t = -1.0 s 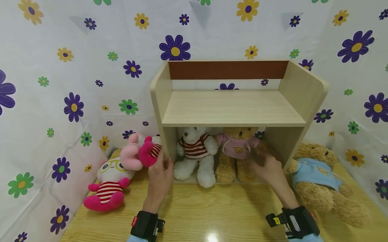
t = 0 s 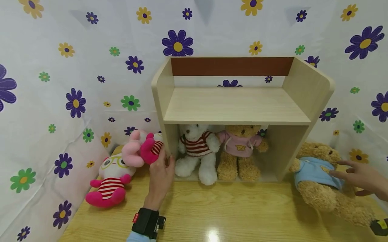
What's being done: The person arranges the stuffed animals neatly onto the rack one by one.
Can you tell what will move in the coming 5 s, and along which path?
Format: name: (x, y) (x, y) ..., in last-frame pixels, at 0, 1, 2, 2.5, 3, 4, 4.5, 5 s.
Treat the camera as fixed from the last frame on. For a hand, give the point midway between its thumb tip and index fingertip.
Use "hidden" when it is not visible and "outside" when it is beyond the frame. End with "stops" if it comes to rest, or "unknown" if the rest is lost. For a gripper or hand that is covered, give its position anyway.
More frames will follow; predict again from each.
brown teddy bear in blue hoodie: (319, 176) (320, 185) (321, 187) (323, 190) (328, 203) (261, 156) (250, 154) (256, 150)
right hand: (317, 164) (305, 176) (310, 181) (315, 179) (326, 195) (262, 151) (251, 148) (259, 140)

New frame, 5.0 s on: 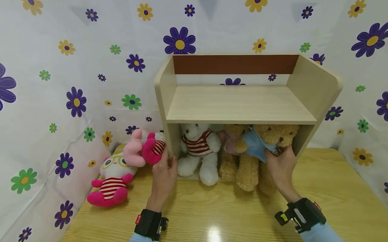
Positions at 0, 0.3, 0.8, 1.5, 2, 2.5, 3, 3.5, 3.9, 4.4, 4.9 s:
brown teddy bear in blue hoodie: (259, 149) (252, 146) (254, 142) (259, 143) stops
left hand: (169, 148) (169, 149) (170, 149) (170, 149) (170, 149) (170, 149) (170, 150) (159, 157) (119, 159) (120, 165) (118, 170)
right hand: (263, 139) (251, 141) (254, 135) (241, 153) (243, 151) (240, 153) (265, 152) (291, 142) (285, 144) stops

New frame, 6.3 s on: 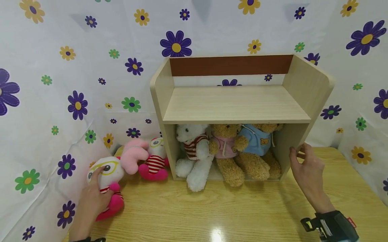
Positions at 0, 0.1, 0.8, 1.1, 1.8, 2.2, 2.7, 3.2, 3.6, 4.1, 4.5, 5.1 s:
white and pink panda plush with yellow glasses: (107, 185) (105, 183) (98, 159) (98, 150) (161, 120) (185, 85) (188, 69) (187, 62) (188, 62) (188, 63) (189, 62) (192, 64)
left hand: (107, 174) (105, 172) (100, 159) (103, 155) (158, 130) (182, 96) (184, 77) (185, 70) (188, 72) (186, 82) (187, 83) (188, 96)

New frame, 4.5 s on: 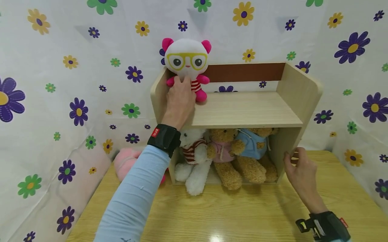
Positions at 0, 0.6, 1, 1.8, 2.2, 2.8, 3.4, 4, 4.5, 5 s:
pink big-eyed plush with striped belly: (125, 163) (125, 163) (125, 163) (130, 165) (130, 165) (128, 171) (121, 172) (116, 171) (115, 175) (115, 175)
left hand: (185, 90) (186, 102) (160, 127) (128, 155) (126, 155) (117, 164) (124, 169) (119, 171) (119, 175) (118, 175)

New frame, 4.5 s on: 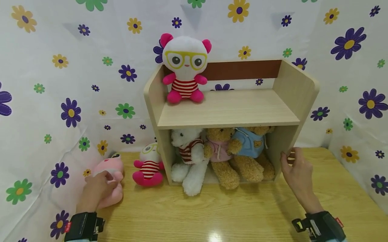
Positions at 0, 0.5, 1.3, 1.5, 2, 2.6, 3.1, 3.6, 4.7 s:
pink big-eyed plush with striped belly: (109, 177) (109, 178) (96, 157) (86, 142) (95, 125) (154, 110) (214, 87) (230, 75) (228, 73)
left hand: (114, 176) (114, 177) (100, 162) (94, 151) (108, 139) (159, 132) (209, 110) (224, 91) (229, 98)

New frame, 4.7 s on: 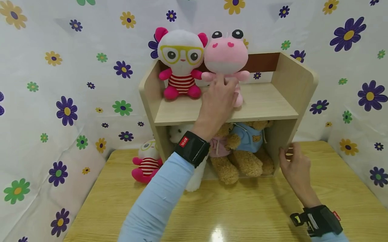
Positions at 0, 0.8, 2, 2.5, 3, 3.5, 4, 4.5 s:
left hand: (227, 92) (224, 92) (226, 99) (212, 130) (148, 154) (149, 159) (146, 159) (145, 159)

